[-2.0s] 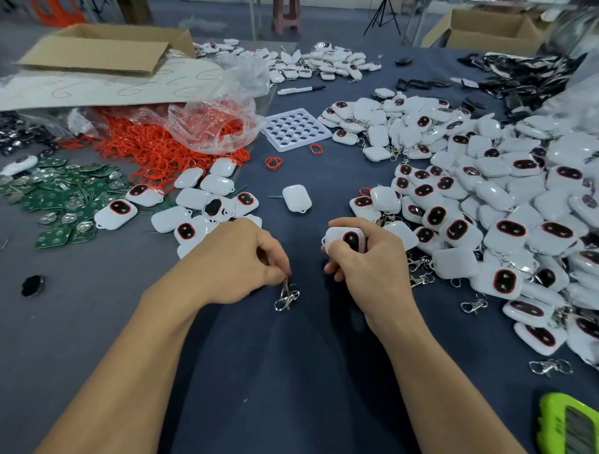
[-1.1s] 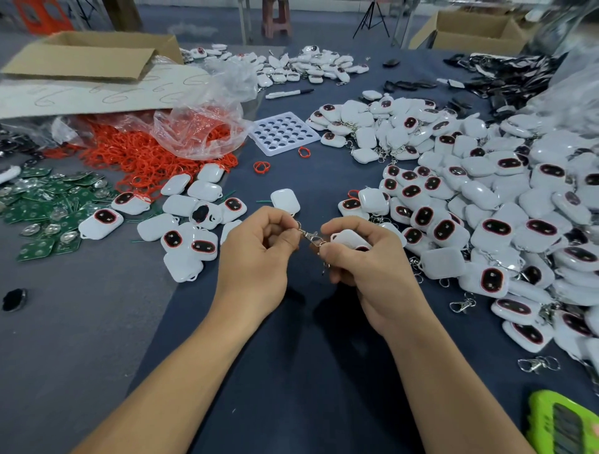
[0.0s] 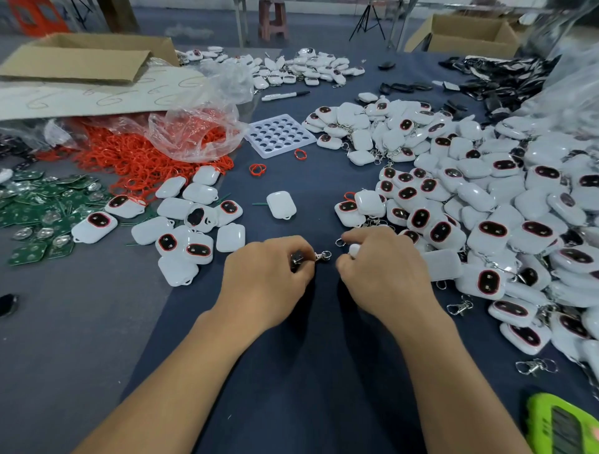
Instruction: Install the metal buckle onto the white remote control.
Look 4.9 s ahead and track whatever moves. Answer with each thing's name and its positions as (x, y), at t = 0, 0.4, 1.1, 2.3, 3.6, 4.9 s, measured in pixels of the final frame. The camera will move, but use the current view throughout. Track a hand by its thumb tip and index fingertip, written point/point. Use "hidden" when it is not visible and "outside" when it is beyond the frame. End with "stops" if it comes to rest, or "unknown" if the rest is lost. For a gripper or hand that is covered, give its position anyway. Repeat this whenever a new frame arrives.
white remote control: (355, 251) (352, 255) (397, 284) (364, 266) (365, 270) (359, 262)
metal buckle: hidden hidden (381, 270) (324, 252) (324, 274) (287, 251)
left hand: (310, 257)/(312, 258) (294, 249)/(293, 212) (295, 263)/(316, 246) (308, 254)/(319, 246) (317, 270)/(327, 264) (278, 251)/(285, 244)
right hand: (346, 252)/(339, 231) (342, 254)/(338, 228) (382, 274)/(379, 283) (336, 253)/(328, 257) (329, 269)/(323, 263) (345, 273)/(352, 252)

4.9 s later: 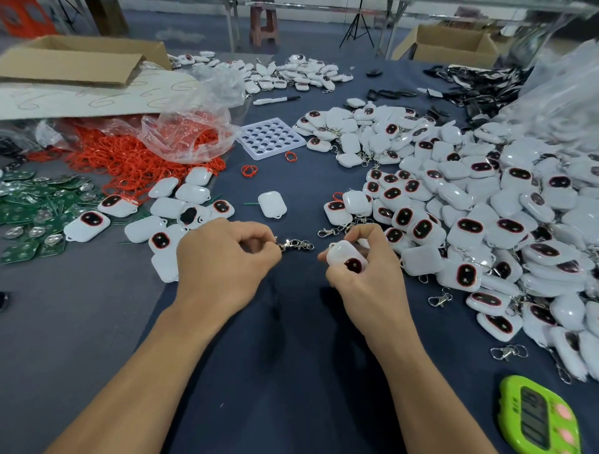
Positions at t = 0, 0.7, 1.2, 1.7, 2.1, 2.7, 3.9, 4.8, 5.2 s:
white remote control: (346, 256) (332, 264) (332, 264) (334, 264) (333, 265) (333, 270) (345, 255) (340, 260) (346, 254)
metal buckle: (278, 246) (311, 277) (311, 278) (312, 277) (313, 279) (311, 280) (320, 259) (325, 258) (327, 258)
left hand: (269, 247)/(277, 240) (306, 280)/(308, 278) (305, 278)/(313, 277) (306, 280)/(315, 279) (310, 278)/(316, 278) (309, 281)/(317, 277) (318, 260)/(317, 269) (302, 279)/(306, 293) (325, 259)/(331, 274)
right hand: (334, 267)/(340, 247) (320, 267)/(325, 252) (324, 265)/(326, 252) (328, 265)/(326, 250) (327, 265)/(324, 252) (324, 271)/(323, 258) (336, 259)/(339, 243) (329, 267)/(326, 254) (341, 252)/(339, 241)

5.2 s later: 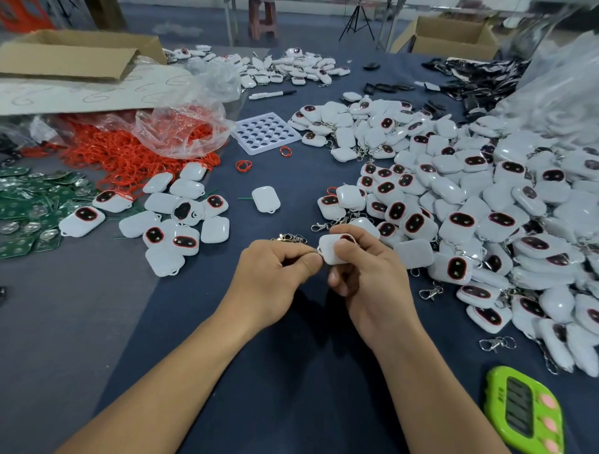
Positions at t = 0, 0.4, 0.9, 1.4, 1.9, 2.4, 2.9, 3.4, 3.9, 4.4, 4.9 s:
white remote control: (337, 248) (332, 250) (334, 253) (406, 172) hidden hidden hidden hidden hidden hidden hidden
white remote control: (214, 229) (214, 229) (214, 229) (251, 243) (288, 256) (324, 269) (334, 288) (344, 309) (349, 306) (343, 301) (336, 306)
metal buckle: (318, 252) (309, 258) (303, 261) hidden hidden hidden hidden hidden hidden hidden hidden
metal buckle: (388, 255) (388, 255) (388, 255) (388, 255) (388, 255) (382, 257) (377, 259) (326, 258) (323, 266) (318, 258) (313, 256)
left hand: (317, 253)/(322, 267) (300, 261)/(295, 280) (300, 259)/(296, 274) (256, 240)/(246, 211) (236, 234)/(256, 201) (302, 255)/(316, 234) (290, 261)/(310, 258) (313, 259)/(326, 245) (318, 269)/(324, 264) (311, 263)/(326, 248) (308, 257)/(316, 250)
right hand: (333, 246)/(330, 235) (323, 251)/(321, 239) (327, 256)/(321, 243) (371, 226)/(379, 183) (323, 257)/(320, 235) (324, 265)/(310, 240) (356, 257)/(376, 263) (325, 273)/(325, 265) (324, 275)/(321, 262) (320, 260)/(317, 257) (313, 260)/(315, 254)

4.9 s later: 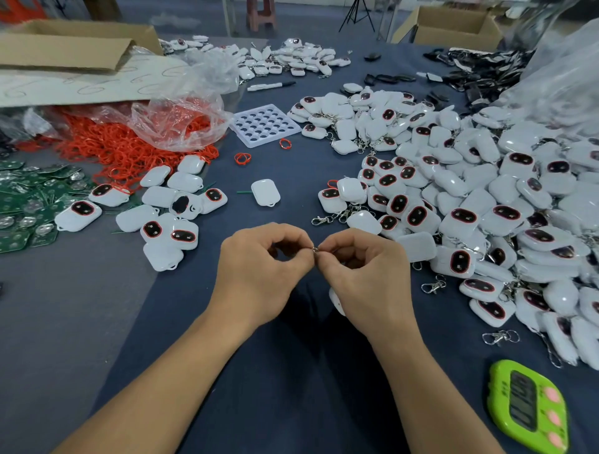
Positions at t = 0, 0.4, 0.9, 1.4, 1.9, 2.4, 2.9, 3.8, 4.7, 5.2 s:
white remote control: (338, 301) (342, 300) (346, 302) (386, 268) (364, 252) (341, 251) (334, 256) (328, 259) (342, 254) (339, 255)
metal buckle: (314, 250) (321, 265) (321, 274) (309, 263) (299, 253) (303, 259) (299, 254) (306, 252) (321, 249) (315, 255)
left hand: (309, 251)/(317, 243) (312, 260)/(323, 255) (310, 268)/(322, 265) (277, 240)/(283, 237) (292, 258)/(294, 259) (296, 265)/(301, 266) (290, 259)/(294, 260) (306, 270)/(316, 266) (319, 251)/(323, 238) (328, 259)/(319, 259)
right hand: (314, 254)/(316, 248) (323, 256)/(318, 256) (323, 262)/(316, 257) (375, 237)/(344, 226) (368, 218)/(341, 226) (331, 255)/(323, 243) (326, 250)/(333, 207) (319, 254)/(326, 245) (337, 246)/(342, 248) (334, 249)/(341, 249)

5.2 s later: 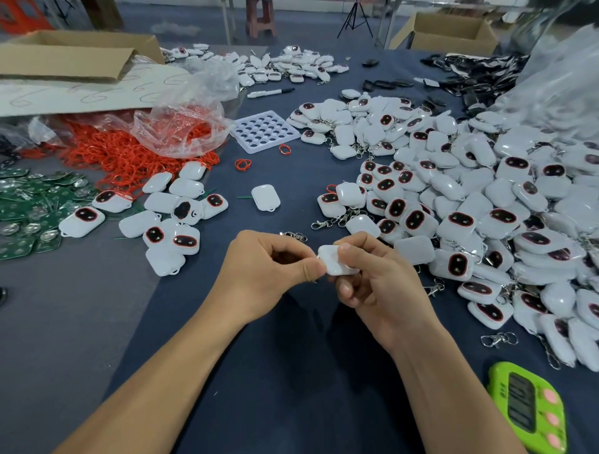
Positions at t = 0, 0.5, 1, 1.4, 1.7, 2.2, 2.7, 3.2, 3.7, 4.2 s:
white remote control: (338, 259) (331, 261) (339, 251) (331, 260) (337, 254) (328, 262) (340, 253) (342, 254) (334, 261) (472, 152)
left hand: (327, 263)/(318, 263) (304, 261)/(290, 280) (318, 255)/(327, 254) (296, 275)/(294, 286) (312, 259)/(313, 261) (306, 271)/(303, 279) (318, 254)/(328, 252) (317, 261)/(318, 276) (315, 267)/(315, 278) (224, 227)/(205, 194)
right hand: (333, 253)/(340, 253) (327, 253)/(337, 252) (337, 243)/(340, 247) (324, 256)/(333, 254) (335, 246)/(339, 244) (320, 257)/(327, 256) (339, 243)/(341, 240) (343, 245)/(341, 242) (325, 260)/(327, 256) (375, 239)/(370, 197)

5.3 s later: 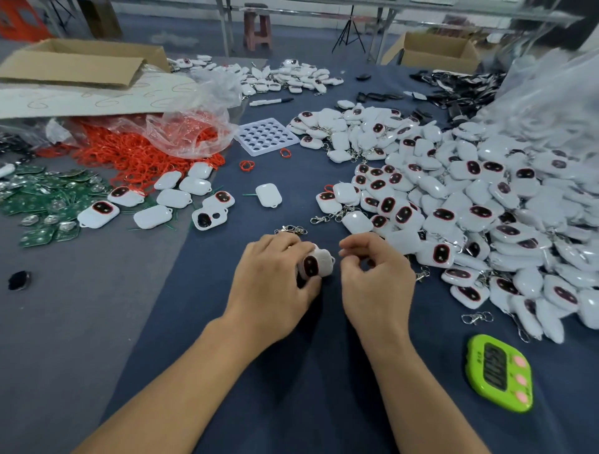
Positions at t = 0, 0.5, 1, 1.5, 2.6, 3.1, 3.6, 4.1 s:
white remote control: (316, 264) (338, 282) (371, 320) (398, 298) (386, 301) (397, 301) (400, 305) (389, 297)
metal buckle: (422, 274) (382, 277) (356, 287) hidden (353, 290) (360, 298) (361, 309) hidden
left hand: (317, 278)/(313, 249) (332, 281)/(331, 277) (341, 282)/(358, 272) (349, 288)/(348, 287) (344, 285)/(358, 283) (350, 295)/(362, 294) (355, 303)/(364, 301) (313, 273)/(313, 281)
right hand: (348, 258)/(337, 246) (360, 314)/(352, 289) (359, 287)/(358, 271) (361, 287)/(384, 274) (354, 290)/(356, 289) (362, 296)/(362, 296) (362, 306)/(363, 306) (366, 293)/(374, 288)

